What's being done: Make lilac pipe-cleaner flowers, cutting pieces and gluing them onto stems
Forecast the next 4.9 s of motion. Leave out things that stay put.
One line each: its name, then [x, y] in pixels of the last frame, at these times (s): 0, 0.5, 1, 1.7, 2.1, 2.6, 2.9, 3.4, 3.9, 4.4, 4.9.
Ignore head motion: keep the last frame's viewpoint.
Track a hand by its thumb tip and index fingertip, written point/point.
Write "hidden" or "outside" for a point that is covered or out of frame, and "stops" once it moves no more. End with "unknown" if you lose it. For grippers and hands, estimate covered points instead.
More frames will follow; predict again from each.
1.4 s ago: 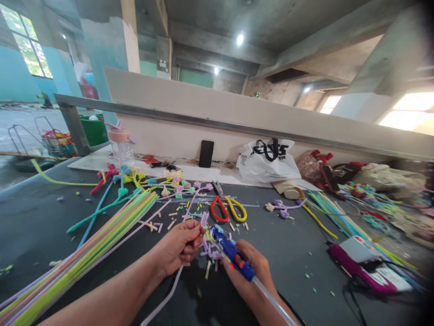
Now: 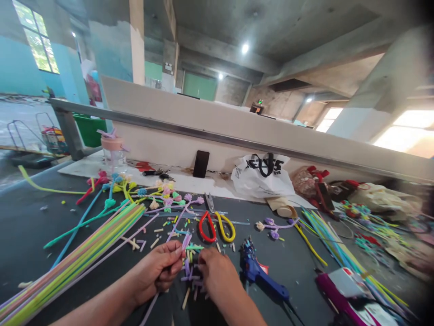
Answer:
long lilac pipe-cleaner stem with bud: [159, 293] [162, 290] [162, 283] [160, 289] [160, 292] [160, 295] [161, 294] [162, 290] stops
short lilac pipe-cleaner piece: hidden [203, 245] [190, 243] [191, 249] [191, 250] [190, 252] [189, 253] [190, 249] [189, 253] stops
left hand: [182, 249]/[181, 256] [185, 249]/[182, 253] [183, 248]/[183, 250] [184, 251]/[186, 252] [185, 253]/[185, 253] [193, 256]/[190, 257] [196, 253]/[190, 260] [192, 251]/[186, 258] [194, 252]/[186, 262] [195, 256]/[187, 253] [193, 255]/[186, 258]
right hand: [207, 264]/[201, 265] [208, 248]/[207, 249] [197, 245]/[193, 247] [196, 250]/[194, 255] [196, 250]/[194, 255] [196, 250]/[194, 255] [195, 252]/[193, 258] [198, 251]/[195, 241] [196, 253]/[194, 252] stops

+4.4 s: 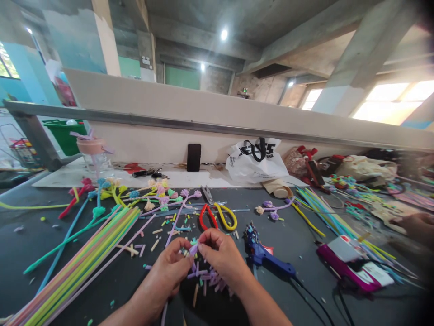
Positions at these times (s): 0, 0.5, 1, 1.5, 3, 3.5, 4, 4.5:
long lilac pipe-cleaner stem with bud: [171, 293] [171, 294] [171, 294] [168, 296] [166, 299] [171, 294] [189, 275] [190, 267]
left hand: [199, 252]/[190, 250] [197, 251]/[190, 255] [199, 251]/[193, 260] [199, 254]/[194, 259] [192, 251]/[190, 264] [191, 249]/[189, 259] [204, 238]/[205, 249] [202, 236]/[209, 252]
right hand: [201, 248]/[200, 246] [200, 248]/[199, 247] [200, 249]/[199, 250] [198, 257]/[192, 240] [200, 243]/[201, 248] [206, 229]/[201, 230] [209, 232]/[206, 238] [209, 233]/[207, 239]

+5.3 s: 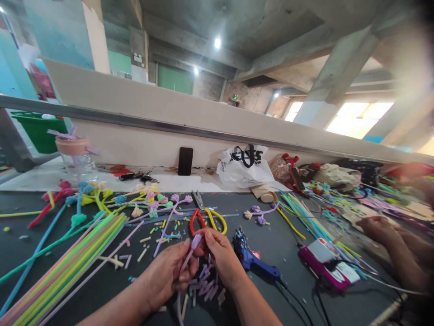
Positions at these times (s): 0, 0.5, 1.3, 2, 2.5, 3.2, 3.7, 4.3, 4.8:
blue hot glue gun: [249, 259] [249, 259] [249, 259] [249, 259] [249, 259] [249, 259] [246, 259] [228, 270] [218, 268]
long lilac pipe-cleaner stem with bud: [182, 273] [172, 284] [168, 291] [166, 300] [170, 299] [178, 290] [175, 292] [178, 283] [179, 281]
left hand: [191, 239]/[200, 254] [197, 245]/[193, 248] [197, 248]/[194, 256] [198, 252]/[191, 260] [199, 252]/[196, 262] [198, 255]/[196, 257] [192, 250]/[190, 251] [190, 246]/[192, 241] [190, 244]/[191, 240]
right hand: [206, 232]/[197, 238] [198, 239]/[198, 241] [198, 243]/[199, 246] [196, 243]/[198, 247] [196, 241]/[199, 245] [216, 226]/[218, 218] [264, 275]/[252, 246] [219, 272]/[220, 271] [213, 276]/[213, 277]

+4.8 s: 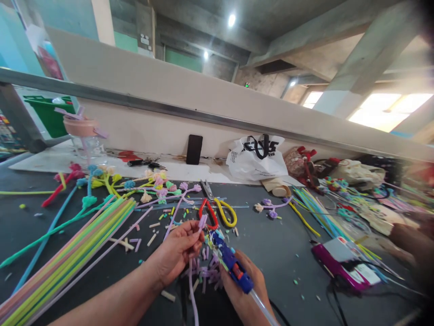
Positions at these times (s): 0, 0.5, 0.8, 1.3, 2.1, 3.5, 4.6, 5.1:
blue hot glue gun: [231, 260] [229, 263] [229, 265] [227, 265] [242, 257] [273, 264] stops
long lilac pipe-cleaner stem with bud: [191, 270] [191, 272] [191, 272] [190, 272] [187, 273] [187, 277] [184, 279] [183, 289]
short lilac pipe-cleaner piece: hidden hidden hidden hidden hidden hidden [208, 252] [217, 249]
left hand: [202, 234]/[203, 230] [203, 235]/[205, 230] [202, 234]/[204, 230] [203, 234]/[204, 230] [200, 235]/[200, 231] [205, 240]/[206, 237] [204, 240]/[205, 238] [210, 251]/[212, 249]
right hand: [225, 267]/[224, 268] [222, 268]/[224, 275] [223, 270]/[224, 275] [223, 271]/[224, 277] [238, 261]/[241, 254] [219, 251]/[216, 256] [212, 253]/[212, 258] [229, 252]/[227, 257]

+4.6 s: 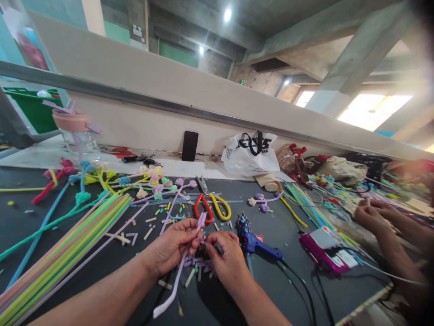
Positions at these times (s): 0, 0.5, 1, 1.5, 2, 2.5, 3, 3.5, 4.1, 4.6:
long lilac pipe-cleaner stem with bud: [181, 267] [180, 277] [178, 278] [176, 282] [175, 284] [175, 285] [177, 282] [176, 286] [176, 285] [184, 273]
short lilac pipe-cleaner piece: [203, 243] [212, 239] [213, 240] [213, 243] [213, 245] [213, 246] [213, 243] [213, 245] [211, 248] [217, 247]
left hand: [200, 231]/[201, 229] [206, 241]/[208, 240] [211, 247]/[210, 245] [212, 251]/[209, 252] [214, 250]/[209, 256] [213, 250]/[209, 257] [211, 249]/[211, 252] [213, 249]/[210, 254] [213, 248]/[210, 255] [214, 240]/[214, 249]
right hand: [207, 243]/[207, 248] [223, 242]/[222, 246] [223, 242]/[222, 246] [223, 242]/[222, 246] [222, 243]/[221, 246] [218, 243]/[217, 244] [218, 245]/[214, 239] [219, 245]/[213, 243] [217, 244]/[215, 247] [223, 243]/[219, 246]

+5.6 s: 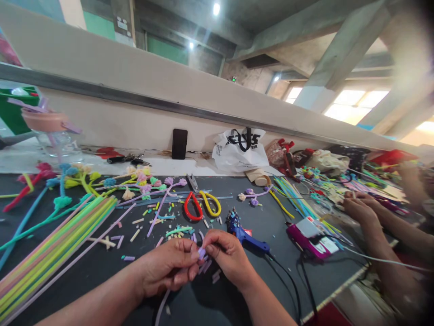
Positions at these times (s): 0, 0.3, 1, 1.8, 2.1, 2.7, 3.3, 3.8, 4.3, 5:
blue hot glue gun: [241, 235] [241, 235] [242, 239] [231, 234] [220, 240] [210, 241] [210, 241] [210, 242] [211, 240] [216, 239]
long lilac pipe-cleaner stem with bud: [170, 290] [173, 288] [183, 272] [185, 254] [183, 254] stops
left hand: [201, 254]/[196, 262] [201, 254]/[200, 264] [193, 242]/[192, 242] [186, 221]/[189, 224] [185, 219]/[185, 225] stops
right hand: [205, 246]/[203, 252] [211, 244]/[203, 246] [258, 255]/[248, 230] [214, 237]/[213, 234] [207, 245]/[211, 250] [200, 256]/[202, 253] [198, 258]/[207, 258] [198, 257]/[208, 260] [198, 256]/[208, 260] [203, 255]/[208, 255]

